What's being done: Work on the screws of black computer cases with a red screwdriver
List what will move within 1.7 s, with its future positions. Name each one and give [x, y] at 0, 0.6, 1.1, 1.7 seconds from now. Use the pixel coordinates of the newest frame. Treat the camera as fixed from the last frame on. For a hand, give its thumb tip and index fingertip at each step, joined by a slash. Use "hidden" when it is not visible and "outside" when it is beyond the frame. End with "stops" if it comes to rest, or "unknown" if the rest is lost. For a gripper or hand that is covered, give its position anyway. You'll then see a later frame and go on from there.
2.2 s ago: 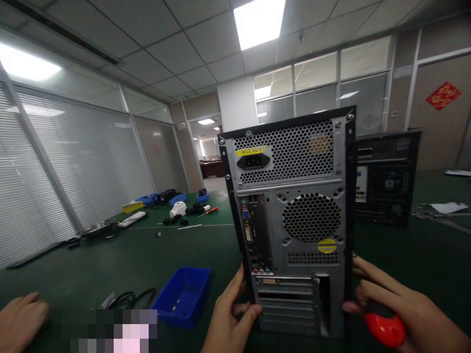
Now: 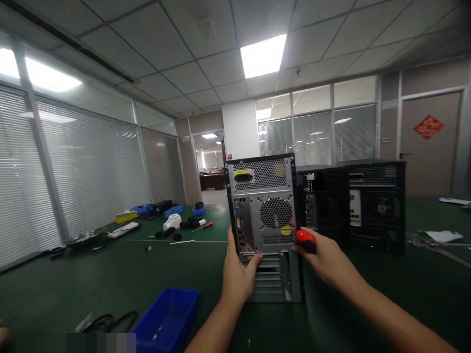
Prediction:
red and black screwdriver: [306, 241] [285, 221] [277, 210] [279, 234]
computer case with silver back: [265, 226] [256, 209] [254, 199] [254, 199]
left hand: [256, 254]/[231, 224] [253, 232]/[232, 210] [252, 221]/[234, 202] [254, 224]/[236, 206]
right hand: [295, 244]/[294, 228] [279, 227]/[282, 215] [273, 216]/[278, 209] [279, 239]/[277, 233]

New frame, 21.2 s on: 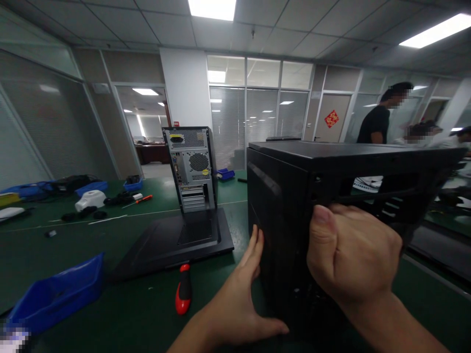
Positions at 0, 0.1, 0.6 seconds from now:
left hand: [290, 340]/[259, 232] [290, 343]/[259, 233] outside/[261, 242]

